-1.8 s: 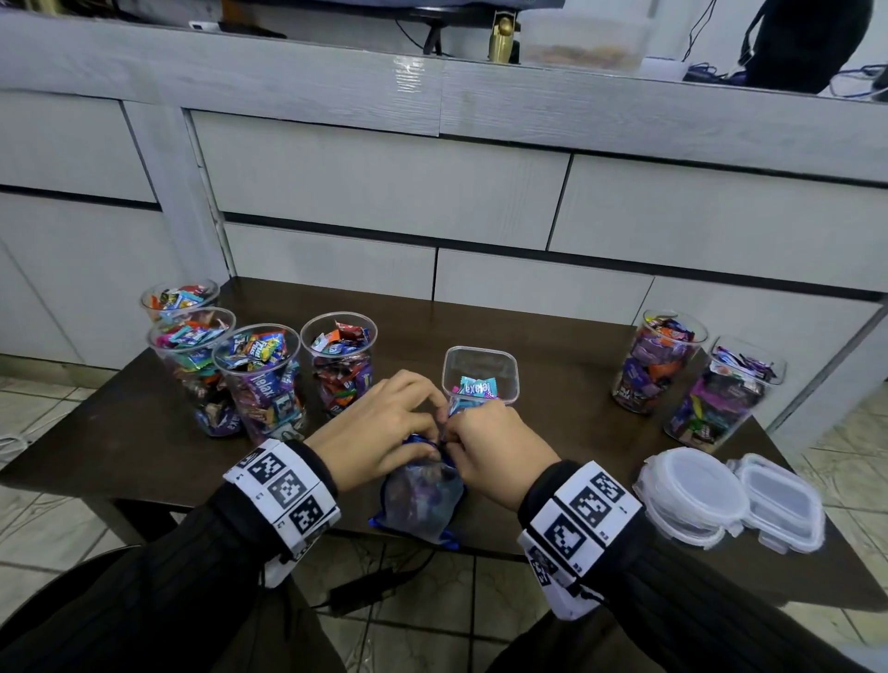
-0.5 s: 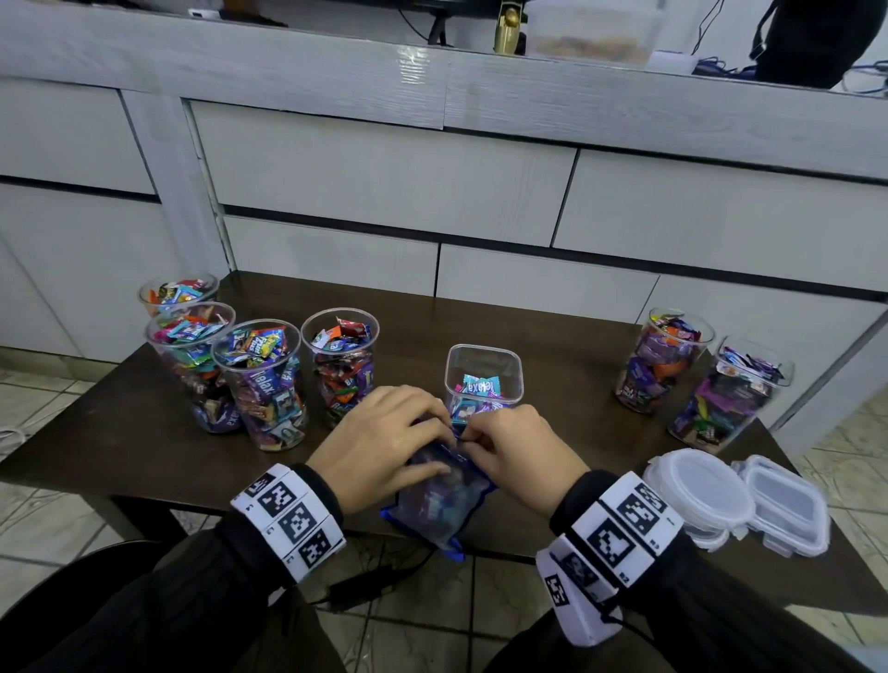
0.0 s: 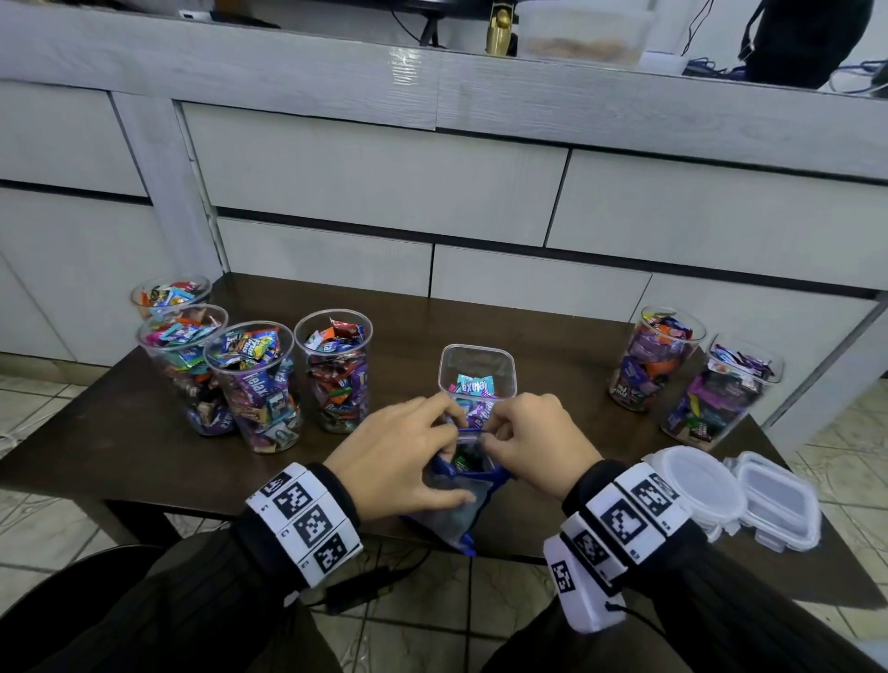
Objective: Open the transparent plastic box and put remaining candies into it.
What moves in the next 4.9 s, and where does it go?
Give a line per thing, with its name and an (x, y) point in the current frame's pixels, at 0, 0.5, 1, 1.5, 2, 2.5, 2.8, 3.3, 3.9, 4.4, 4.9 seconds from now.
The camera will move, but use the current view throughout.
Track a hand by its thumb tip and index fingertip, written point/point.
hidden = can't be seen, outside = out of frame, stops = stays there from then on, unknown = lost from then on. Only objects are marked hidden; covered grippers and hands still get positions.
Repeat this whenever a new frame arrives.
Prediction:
blue-edged translucent candy pouch: (459, 497) (458, 492) (549, 336) (534, 315) (521, 318) (499, 317) (486, 315) (486, 318) (490, 317) (488, 303) (485, 308)
left hand: (473, 495)/(440, 465) (480, 467)/(464, 459) (530, 292)/(513, 300) (504, 324)/(487, 307) (462, 322)/(467, 303) (473, 357)/(464, 334) (478, 338)/(470, 316) (483, 340)/(471, 309) (480, 336)/(479, 301) (475, 314)/(475, 282) (475, 319)/(477, 296)
right hand: (477, 432)/(482, 436) (500, 407)/(511, 436) (623, 343)/(569, 386) (556, 328)/(546, 327) (546, 308)/(550, 301) (515, 291)/(522, 276) (501, 315)/(506, 292) (499, 336)/(496, 319) (504, 336)/(506, 314) (506, 321)/(512, 303) (497, 338)/(507, 317)

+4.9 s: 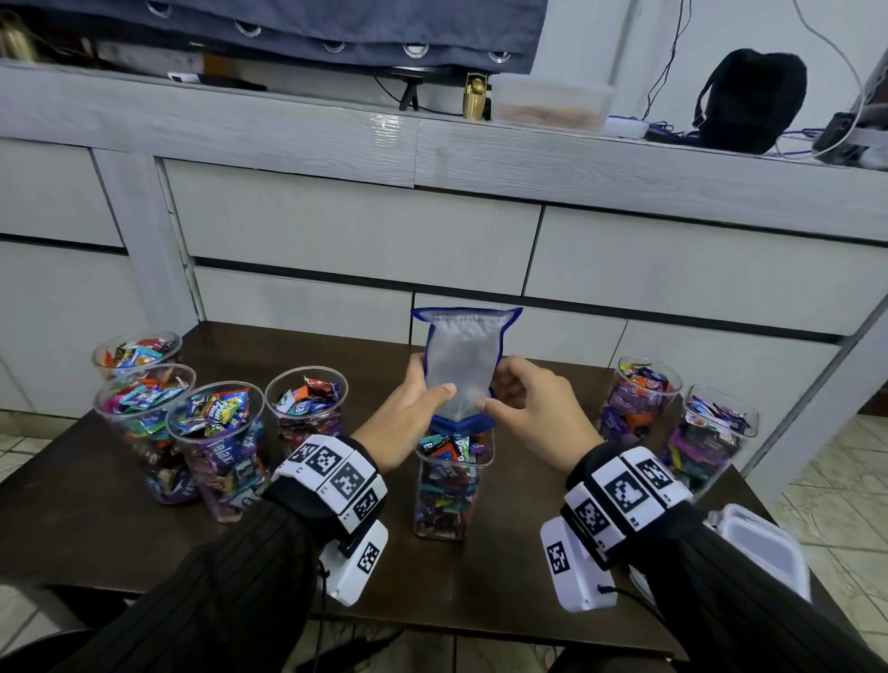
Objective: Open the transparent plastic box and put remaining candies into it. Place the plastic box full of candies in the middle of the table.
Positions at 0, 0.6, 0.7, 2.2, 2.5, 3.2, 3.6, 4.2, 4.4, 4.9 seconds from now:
blue-edged translucent candy pouch: (462, 365) (460, 367) (459, 363) outside outside hidden hidden hidden hidden hidden
square translucent clip lid: (764, 548) (764, 548) (764, 548) (764, 548) (764, 548) (764, 548) (753, 538) (741, 528) (738, 530) (731, 525)
left hand: (452, 379)/(453, 356) (450, 389)/(448, 350) (448, 388)/(445, 349) outside outside (250, 457)/(248, 421) (461, 480)/(416, 373) (469, 486)/(449, 411) stops
right hand: (475, 399)/(484, 376) (474, 407)/(487, 386) (474, 408)/(485, 387) (146, 579)/(127, 549) (147, 579)/(126, 550) (277, 406)/(268, 397) (674, 378)/(668, 374) (717, 512)/(737, 516) (722, 531)/(749, 542) (710, 527)/(747, 522)

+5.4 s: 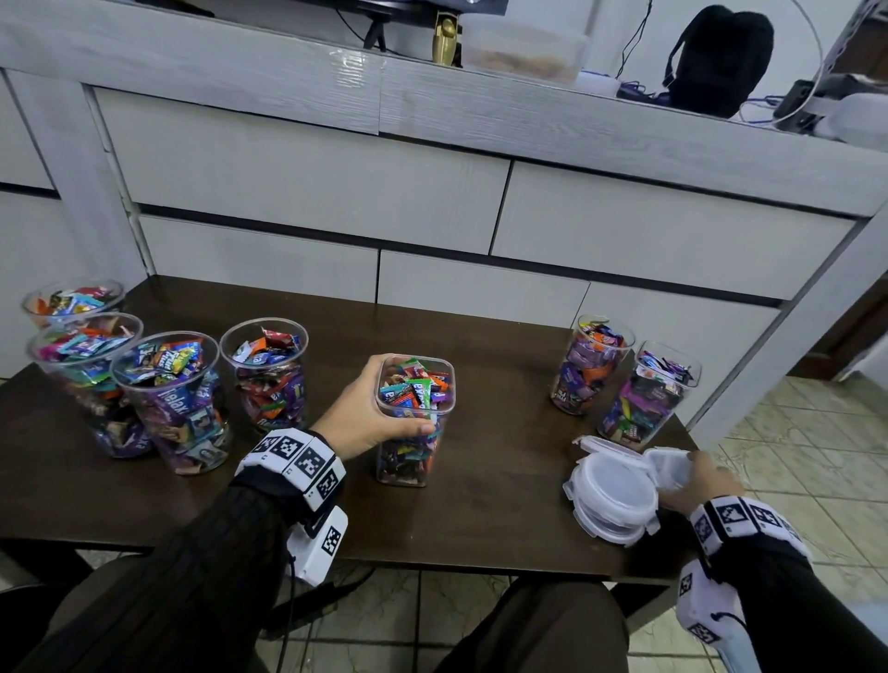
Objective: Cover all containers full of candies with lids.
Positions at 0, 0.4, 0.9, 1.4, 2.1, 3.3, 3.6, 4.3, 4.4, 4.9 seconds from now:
clear square candy box: (411, 423) (412, 422) (410, 432) (406, 432) (407, 431) (411, 427) (407, 426) (418, 424) (421, 422) (468, 361)
square translucent clip lid: (667, 468) (684, 438) (433, 352) (402, 375) (410, 379) (416, 379) (411, 375) (422, 378) (429, 375) (472, 318)
left hand: (428, 429)/(410, 363) (425, 429)/(411, 363) (427, 429)/(411, 360) (432, 425)/(412, 366) (431, 435)/(407, 355) (393, 347)/(411, 347) (393, 345)/(412, 346) (406, 350)/(427, 352) (412, 349)/(434, 351) (408, 416)/(397, 403)
right hand: (647, 487)/(695, 465) (664, 463)/(705, 429) (404, 376)/(453, 334) (398, 371)/(419, 349) (420, 371)/(421, 349) (448, 331)/(440, 348) (384, 405)/(413, 353) (402, 410)/(416, 348) (409, 414)/(418, 349) (469, 356)/(473, 311)

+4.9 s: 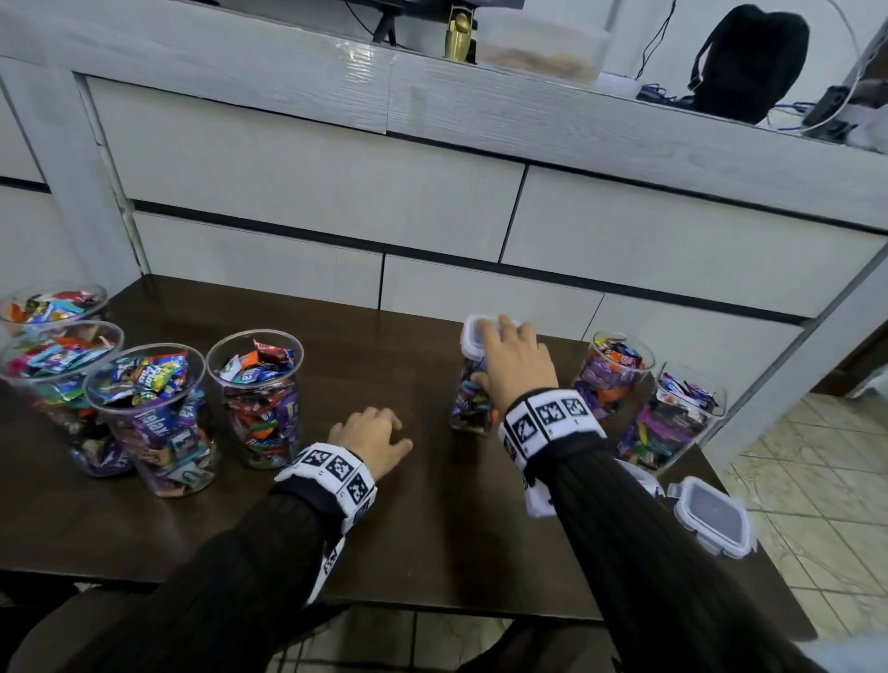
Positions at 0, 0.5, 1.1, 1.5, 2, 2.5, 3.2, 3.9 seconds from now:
clear square candy box: (476, 382) (483, 338) (502, 338) stops
clear square candy box: (670, 418) (670, 418) (670, 418) (676, 425) (715, 365) (476, 449) (456, 472) (458, 472)
square translucent clip lid: (481, 334) (491, 295) (508, 298) stops
left hand: (410, 436)/(398, 421) (412, 459)/(399, 419) (413, 459)/(401, 420) (410, 467)/(397, 425) (418, 447)/(401, 412) (470, 470)/(447, 355) (450, 493)/(452, 403) (445, 491)/(443, 395)
right hand: (477, 374)/(482, 326) (489, 337)/(492, 291) (590, 341)/(639, 291) (648, 420)/(702, 380) (670, 362)/(732, 284) (448, 442)/(480, 346) (531, 411)/(549, 357) (675, 530)/(705, 493)

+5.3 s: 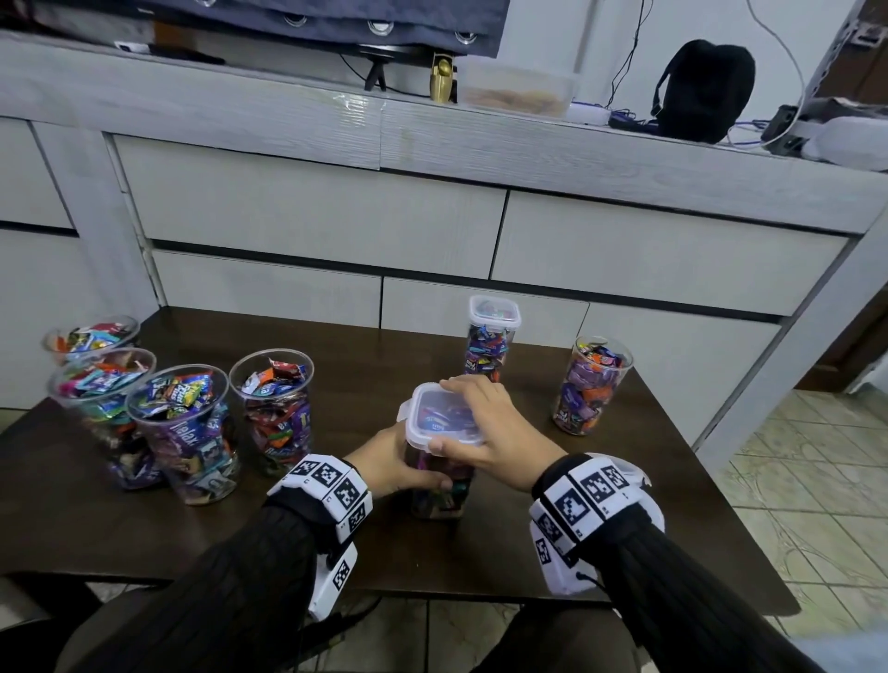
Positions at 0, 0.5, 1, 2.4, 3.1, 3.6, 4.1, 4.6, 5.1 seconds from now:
clear square candy box: (444, 465) (444, 464) (446, 463) (445, 461) (443, 456) (435, 382) (426, 353) (434, 349) (434, 349)
slim round clear candy container: (590, 386) (590, 386) (590, 386) (590, 386) (590, 386) (590, 386) (590, 386) (579, 384) (493, 416)
square translucent clip lid: (447, 416) (449, 416) (453, 418) (453, 415) (449, 412) (435, 342) (429, 315) (437, 317) (437, 317)
left hand: (448, 484)/(452, 427) (450, 483)/(450, 423) (432, 381)/(439, 385) (426, 381)/(449, 393) (422, 376)/(451, 391) (409, 461)/(399, 437) (410, 468)/(399, 439) (411, 467)/(400, 440) (449, 451)/(426, 391)
right hand: (431, 439)/(439, 382) (441, 442)/(435, 388) (480, 391)/(478, 395) (488, 379)/(460, 387) (429, 469)/(445, 388) (445, 376)/(434, 338) (431, 347)/(436, 298) (569, 376)/(610, 352) (485, 424)/(508, 359)

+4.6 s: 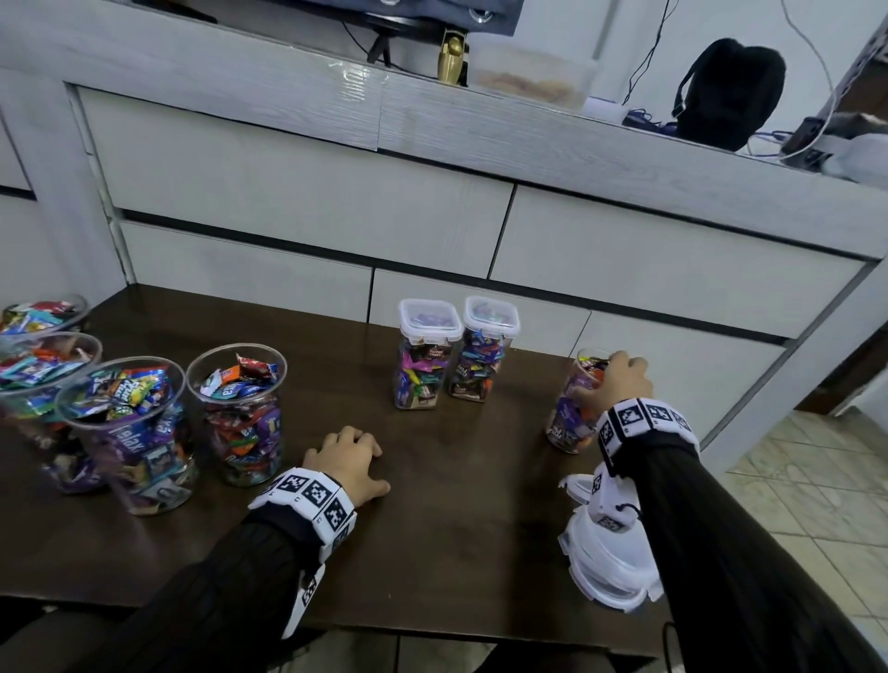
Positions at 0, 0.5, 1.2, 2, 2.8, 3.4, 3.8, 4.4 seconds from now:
slim round clear candy container: (580, 402) (485, 436) (425, 482) (426, 479) (415, 491) (423, 496) stops
small round translucent clip lid: (583, 487) (583, 487) (583, 487) (570, 394) (419, 448) (435, 450) (435, 445) (433, 441)
left hand: (390, 480)/(380, 449) (433, 470)/(412, 400) (445, 508)/(439, 418) (439, 501)/(436, 416) (446, 504)/(437, 411) (425, 391)/(441, 394) (399, 394)/(426, 408) (404, 396)/(436, 399)
right hand: (567, 391)/(613, 367) (475, 442)/(505, 370) (560, 446)/(586, 427) (553, 383)/(577, 361) (410, 461)/(412, 408) (467, 395)/(474, 431) (470, 393)/(479, 443) (417, 482)/(442, 386)

